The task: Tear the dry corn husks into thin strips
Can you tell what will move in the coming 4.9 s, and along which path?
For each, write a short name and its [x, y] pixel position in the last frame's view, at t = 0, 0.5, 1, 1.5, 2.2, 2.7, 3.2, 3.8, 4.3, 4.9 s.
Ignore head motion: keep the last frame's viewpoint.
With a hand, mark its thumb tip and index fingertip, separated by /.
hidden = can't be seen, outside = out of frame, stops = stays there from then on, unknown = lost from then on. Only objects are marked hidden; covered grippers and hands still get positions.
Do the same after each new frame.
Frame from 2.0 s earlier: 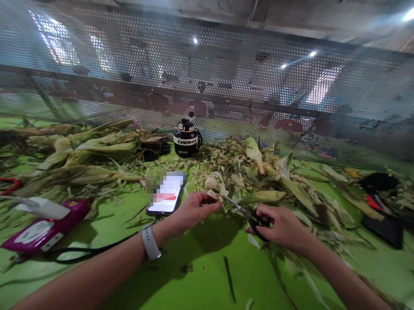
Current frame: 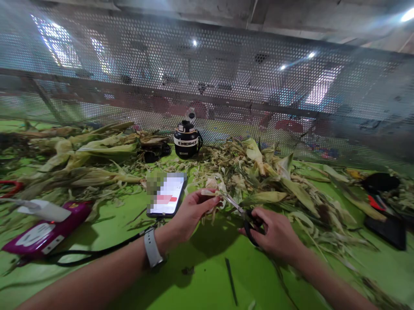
black-handled scissors: [245, 216] [246, 216] [249, 211] [249, 221] [250, 224] [249, 223] [253, 214] [248, 219] [250, 218] [246, 222]
small pale husk piece: [208, 192] [212, 196] [213, 196] [216, 197] [218, 199] [218, 200] [209, 193] stops
left hand: [221, 200]/[218, 196] [223, 205]/[221, 201] [224, 205]/[222, 199] [224, 209]/[224, 204] [225, 213]/[224, 211] [225, 209]/[222, 208] [220, 200]/[218, 197] [217, 196]/[212, 189] [218, 197]/[214, 193] [217, 198]/[211, 191]
right hand: [241, 230]/[254, 228] [247, 228]/[252, 221] [247, 222]/[256, 224] [243, 231]/[253, 233] [242, 234]/[252, 235] [242, 231]/[255, 234] [247, 220]/[257, 228] [245, 223]/[248, 236] [242, 225]/[253, 232] [242, 231]/[247, 241]

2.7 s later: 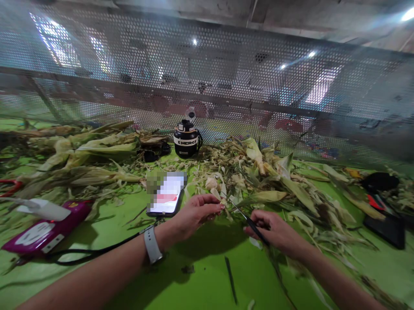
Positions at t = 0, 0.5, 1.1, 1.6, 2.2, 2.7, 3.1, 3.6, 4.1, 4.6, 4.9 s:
black-handled scissors: [249, 222] [253, 214] [248, 218] [250, 217] [245, 221] [235, 233] [234, 233] [232, 234] [232, 232] [232, 237] [230, 238]
small pale husk piece: [218, 199] [209, 192] [208, 190] [208, 190] [211, 189] [214, 196] [217, 199] [215, 199] [215, 199] [214, 199] [210, 200]
left hand: [225, 209]/[222, 207] [220, 199]/[218, 196] [217, 195]/[212, 188] [218, 196]/[214, 192] [217, 198]/[211, 190] [223, 207]/[213, 198] [226, 210]/[215, 202] [226, 210]/[216, 202] [227, 212]/[219, 204] [226, 208]/[219, 204] [225, 206]/[215, 192]
right hand: [242, 231]/[255, 233] [247, 220]/[257, 227] [245, 222]/[248, 235] [242, 224]/[253, 231] [242, 230]/[247, 240] [239, 237]/[233, 257] [236, 235]/[230, 257] [232, 237]/[229, 258] [232, 235]/[230, 254] [229, 243]/[232, 259] [227, 246]/[230, 261]

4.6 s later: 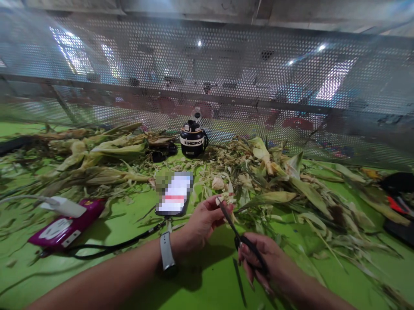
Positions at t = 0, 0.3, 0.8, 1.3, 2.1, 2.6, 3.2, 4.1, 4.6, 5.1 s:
black-handled scissors: [240, 239] [238, 240] [235, 244] [235, 247] [234, 245] [237, 254] [249, 225] [258, 218] [257, 246] [247, 242]
small pale husk piece: [221, 200] [216, 200] [219, 201] [221, 198] [225, 202] [224, 199] [228, 197] [227, 199] [221, 177] [223, 157]
left hand: [233, 208]/[226, 204] [232, 206]/[222, 193] [232, 206]/[221, 192] [232, 207]/[220, 193] [237, 212]/[224, 198] [233, 204]/[231, 203] [234, 205]/[231, 206] [229, 202]/[230, 204] [228, 184]/[226, 186] [232, 163]/[228, 159]
right hand: [237, 244]/[240, 260] [235, 248]/[238, 263] [232, 254]/[235, 268] [230, 256]/[237, 267] [232, 252]/[235, 268] [232, 280]/[242, 277] [248, 226]/[246, 245] [249, 219]/[252, 234] [266, 262]/[265, 249] [258, 255]/[257, 243]

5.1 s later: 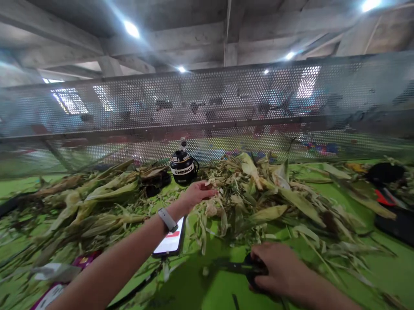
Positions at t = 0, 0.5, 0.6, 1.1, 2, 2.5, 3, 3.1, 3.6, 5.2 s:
corn husk cluster with stem: [250, 169] [250, 169] [250, 169] [250, 169] [250, 169] [250, 169] [250, 169] [250, 169] [252, 171] [251, 180]
left hand: [218, 190]/[215, 185] [211, 193]/[211, 190] [211, 199]/[211, 196] [211, 210]/[212, 207] [203, 202]/[204, 199] [199, 209]/[199, 205] [206, 212]/[207, 208] [210, 212]/[211, 209] [243, 199]/[244, 197] [234, 172]/[236, 181]
right hand: [258, 281]/[255, 267] [261, 281]/[258, 270] [262, 283]/[260, 273] [251, 277]/[254, 270] [248, 266]/[253, 269] unknown

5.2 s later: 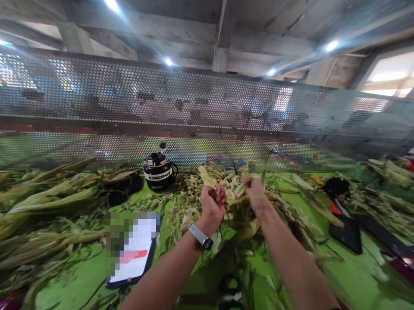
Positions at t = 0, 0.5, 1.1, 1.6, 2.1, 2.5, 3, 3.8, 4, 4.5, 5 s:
corn husk cluster with stem: [232, 191] [226, 194] [229, 183] [225, 180] stops
long pale green husk leaf: hidden [262, 195] [265, 219] [270, 219] [218, 240] [202, 266] [201, 263] [196, 255] [197, 254] [197, 270] [200, 284]
left hand: [215, 184]/[217, 194] [208, 171]/[210, 178] [222, 200]/[223, 191] [212, 221]/[218, 217] [219, 232]/[222, 225] [211, 245]/[209, 248] [201, 239]/[197, 253] [197, 235]/[195, 243] [198, 249]/[193, 254] [197, 265]/[193, 274] [201, 275]/[198, 285]
right hand: [243, 164]/[243, 161] [269, 163]/[266, 161] [256, 195]/[253, 191] [283, 223]/[275, 225] [219, 248]/[213, 235] [204, 236]/[216, 238] [207, 230]/[213, 238] [196, 252]/[204, 253] [198, 252]/[207, 252] [195, 269]/[200, 267] [200, 282]/[203, 282]

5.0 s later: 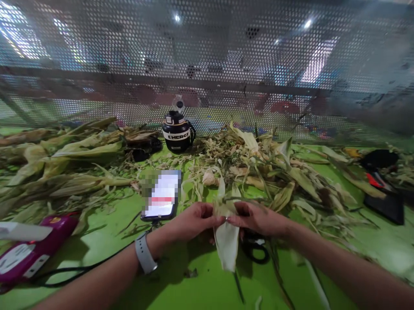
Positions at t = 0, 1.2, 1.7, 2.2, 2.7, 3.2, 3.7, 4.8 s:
long pale green husk leaf: [226, 227] [221, 220] [241, 191] [272, 190] [237, 236] [227, 233] [228, 236] [227, 231]
narrow pale husk strip: hidden hidden [207, 206] [209, 222] hidden hidden hidden hidden
right hand: [227, 225]/[228, 226] [231, 226]/[233, 231] [254, 188]/[253, 190] [262, 183]/[260, 183] [228, 217]/[238, 226] [228, 228]/[230, 234] [227, 230]/[230, 237] [231, 232]/[235, 239]

